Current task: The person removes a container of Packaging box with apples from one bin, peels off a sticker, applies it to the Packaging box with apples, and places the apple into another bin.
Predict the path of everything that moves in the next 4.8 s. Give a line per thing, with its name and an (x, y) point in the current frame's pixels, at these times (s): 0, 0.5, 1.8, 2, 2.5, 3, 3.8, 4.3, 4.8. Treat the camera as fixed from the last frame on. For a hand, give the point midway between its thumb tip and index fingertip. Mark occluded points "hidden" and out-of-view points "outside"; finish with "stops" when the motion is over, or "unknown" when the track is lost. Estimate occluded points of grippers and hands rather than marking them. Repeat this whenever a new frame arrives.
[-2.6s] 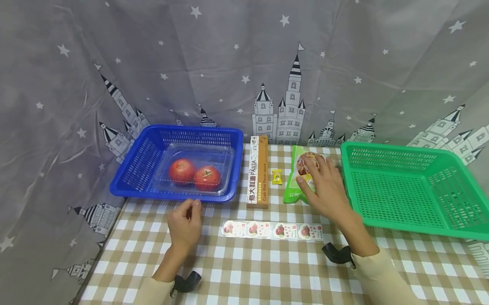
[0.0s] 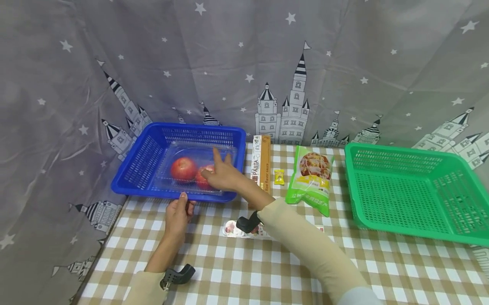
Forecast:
clear plastic box with two apples: (196, 168) (192, 167) (191, 160) (187, 158) (185, 161) (199, 162) (237, 181) (253, 201) (265, 219)
right hand: (199, 156) (200, 156) (206, 156) (206, 155) (211, 155) (226, 157) (271, 177) (289, 199) (301, 216)

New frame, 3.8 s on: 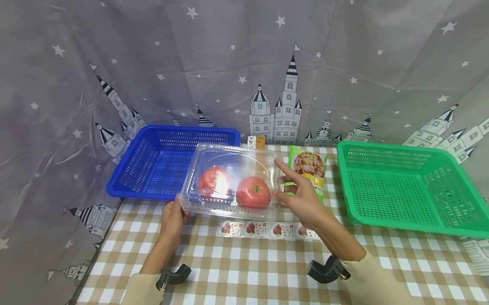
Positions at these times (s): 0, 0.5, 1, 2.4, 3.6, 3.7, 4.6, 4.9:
clear plastic box with two apples: (231, 180) (247, 199) (259, 217) (267, 267) stops
strip of apple stickers: (270, 230) (270, 230) (270, 230) (270, 230) (269, 225) (270, 223) (270, 216) (262, 213)
single apple label sticker: (232, 229) (232, 229) (232, 229) (232, 229) (235, 223) (237, 220) (240, 213) (248, 210)
left hand: (175, 202) (177, 200) (177, 200) (181, 203) (216, 223) (217, 221) (227, 213) (237, 207)
right hand: (264, 176) (283, 197) (295, 213) (296, 263) (298, 248) (297, 243) (274, 205) (253, 205)

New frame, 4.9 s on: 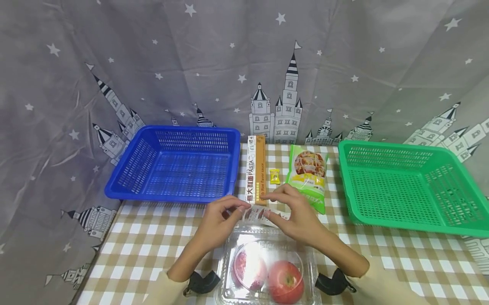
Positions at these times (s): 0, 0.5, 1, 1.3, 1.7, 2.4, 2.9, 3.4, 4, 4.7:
strip of apple stickers: (264, 215) (263, 217) (271, 217) (272, 218) stops
single apple label sticker: (249, 213) (254, 214) (276, 210) (283, 222) (288, 241) (286, 249) (281, 255) (278, 264) (277, 270) (277, 271)
left hand: (238, 208) (241, 208) (228, 211) (229, 212) (223, 221) (224, 229) (220, 246) (223, 259) stops
right hand: (254, 206) (249, 210) (274, 207) (283, 219) (289, 234) (287, 242) (282, 250) (276, 257) (270, 261) (268, 262)

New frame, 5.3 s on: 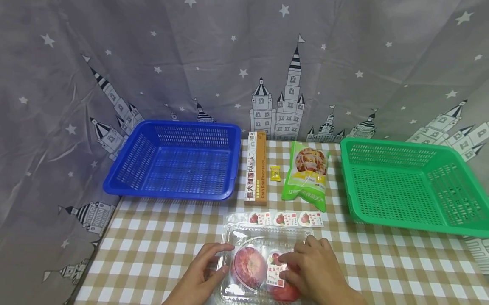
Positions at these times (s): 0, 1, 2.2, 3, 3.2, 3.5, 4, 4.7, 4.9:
clear plastic box with two apples: (268, 267) (268, 267) (268, 267) (268, 267) (268, 267) (268, 267) (272, 266) (284, 249) (289, 243)
single apple label sticker: (277, 269) (276, 272) (277, 268) (277, 269) (277, 269) (277, 268) (280, 268) (292, 248) (298, 242)
left hand: (223, 256) (223, 257) (224, 262) (223, 260) (223, 260) (222, 259) (224, 258) (232, 240) (237, 234)
right hand: (270, 266) (260, 263) (327, 238) (383, 223) (380, 225) stops

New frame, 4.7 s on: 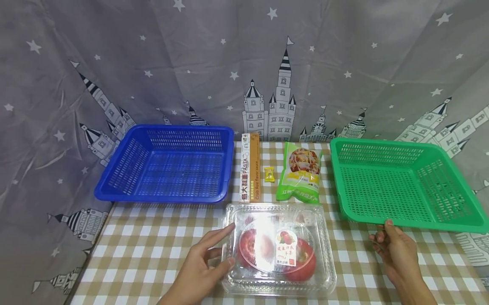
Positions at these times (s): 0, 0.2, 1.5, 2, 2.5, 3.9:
clear plastic box with two apples: (278, 249) (283, 242) (341, 203) (362, 187) (381, 182) (385, 183)
single apple label sticker: (287, 247) (292, 241) (351, 198) (369, 182) (392, 178) (399, 183)
left hand: (226, 242) (231, 236) (288, 189) (309, 175) (333, 168) (352, 175)

